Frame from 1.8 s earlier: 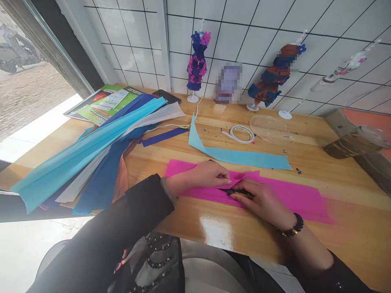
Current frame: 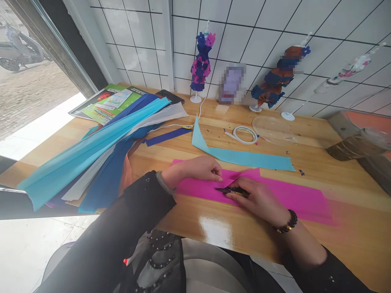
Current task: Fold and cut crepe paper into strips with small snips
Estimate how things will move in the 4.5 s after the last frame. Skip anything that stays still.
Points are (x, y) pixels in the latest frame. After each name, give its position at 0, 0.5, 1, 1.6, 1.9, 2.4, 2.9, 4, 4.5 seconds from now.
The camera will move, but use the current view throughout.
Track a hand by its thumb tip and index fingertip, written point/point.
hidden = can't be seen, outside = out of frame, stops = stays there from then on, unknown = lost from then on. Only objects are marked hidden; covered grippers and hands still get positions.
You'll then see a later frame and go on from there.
black and yellow thread snips: (232, 191) (231, 191) (228, 190) (226, 190) (225, 190) (222, 189) (221, 189) (218, 189) (217, 189)
left hand: (222, 181)/(216, 182) (222, 180)/(215, 183) (222, 180)/(215, 182) (219, 180)/(215, 183) (220, 180)/(216, 183) (208, 177)/(204, 178) stops
right hand: (229, 195)/(227, 191) (228, 196)/(225, 191) (226, 195)/(223, 191) (222, 194)/(223, 191) (222, 193)/(222, 191) (219, 193)/(220, 190) (218, 193)/(218, 190) (214, 192)/(215, 189) (214, 192)/(215, 190)

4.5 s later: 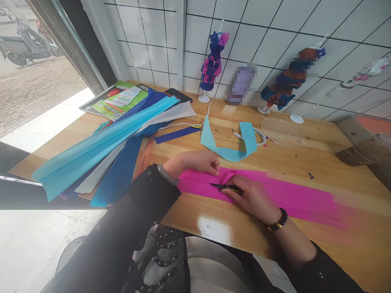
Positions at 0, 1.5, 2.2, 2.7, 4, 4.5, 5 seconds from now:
black and yellow thread snips: (227, 188) (221, 186) (219, 186) (216, 185) (210, 184) (207, 183) (204, 182)
left hand: (216, 175)/(214, 176) (214, 174)/(212, 177) (202, 174)/(203, 173) stops
right hand: (224, 191)/(225, 189) (217, 190)/(217, 186) (216, 189)/(215, 185) (212, 188)/(212, 184) (207, 187)/(207, 184) (203, 187)/(205, 182) (200, 186)/(202, 181)

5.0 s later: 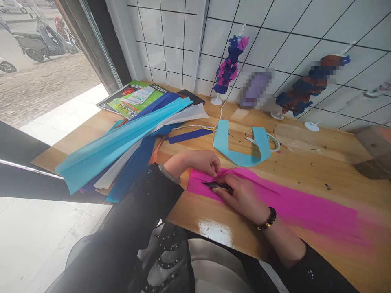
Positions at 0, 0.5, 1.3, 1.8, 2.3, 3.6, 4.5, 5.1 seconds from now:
black and yellow thread snips: (219, 186) (217, 186) (212, 185) (211, 185) (209, 184) (202, 183) (201, 183) (295, 188)
left hand: (215, 176)/(218, 177) (213, 175)/(216, 177) (213, 175)/(218, 176) (213, 175)/(218, 175) (212, 174)/(218, 175) (208, 170)/(218, 174) (211, 172)/(218, 174) (217, 175)/(218, 175)
right hand: (215, 189)/(215, 184) (214, 189)/(215, 184) (208, 187)/(210, 183) (208, 188)/(209, 183) (207, 186)/(210, 182) (201, 185)/(206, 181) (200, 184)/(204, 182) (284, 194)/(282, 184)

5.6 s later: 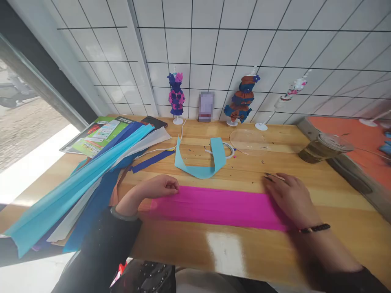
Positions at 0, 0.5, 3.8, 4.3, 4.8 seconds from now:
black and yellow thread snips: (278, 180) (286, 184) stops
wide pink crepe paper sheet: (220, 208) (221, 207) (229, 203) stops
narrow pink crepe paper strip: hidden (181, 193) (121, 137) stops
right hand: (268, 186)/(266, 179) (219, 201)/(212, 195) unknown

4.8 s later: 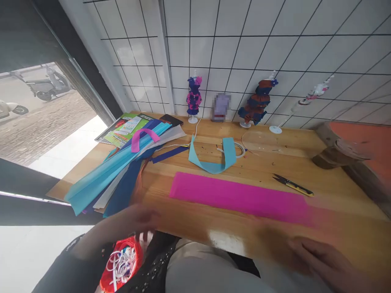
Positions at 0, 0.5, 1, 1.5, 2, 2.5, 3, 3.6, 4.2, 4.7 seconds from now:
wide pink crepe paper sheet: (235, 198) (229, 196) (224, 191) (215, 193) (220, 195) stops
left hand: (156, 224)/(162, 221) (198, 193)/(203, 187) (187, 189)/(199, 185) (182, 184)/(190, 183) (182, 182)/(188, 181) (184, 182)/(185, 184) (178, 180)/(175, 182) (176, 178)/(173, 181) (175, 179)/(172, 180) (172, 171)/(173, 168)

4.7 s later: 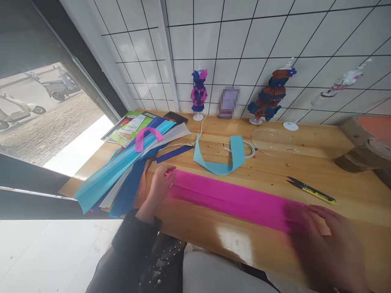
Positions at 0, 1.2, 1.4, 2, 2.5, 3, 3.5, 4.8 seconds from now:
narrow light blue crepe paper strip: (219, 169) (219, 169) (219, 168) (219, 167) (219, 167) (218, 167) (215, 168) (244, 172)
left hand: (176, 172)/(177, 169) (196, 164)/(200, 159) (196, 159)/(202, 154) (196, 158)/(202, 153) (196, 159)/(203, 155) (195, 160)/(203, 156) (198, 162)/(203, 164) (192, 160)/(199, 162)
right hand: (303, 216)/(298, 209) (295, 238)/(295, 236) (314, 234)/(309, 235) (305, 170)/(308, 171) (301, 174)/(305, 169) (315, 176)/(321, 177) (235, 171)/(224, 168) (315, 203)/(309, 191)

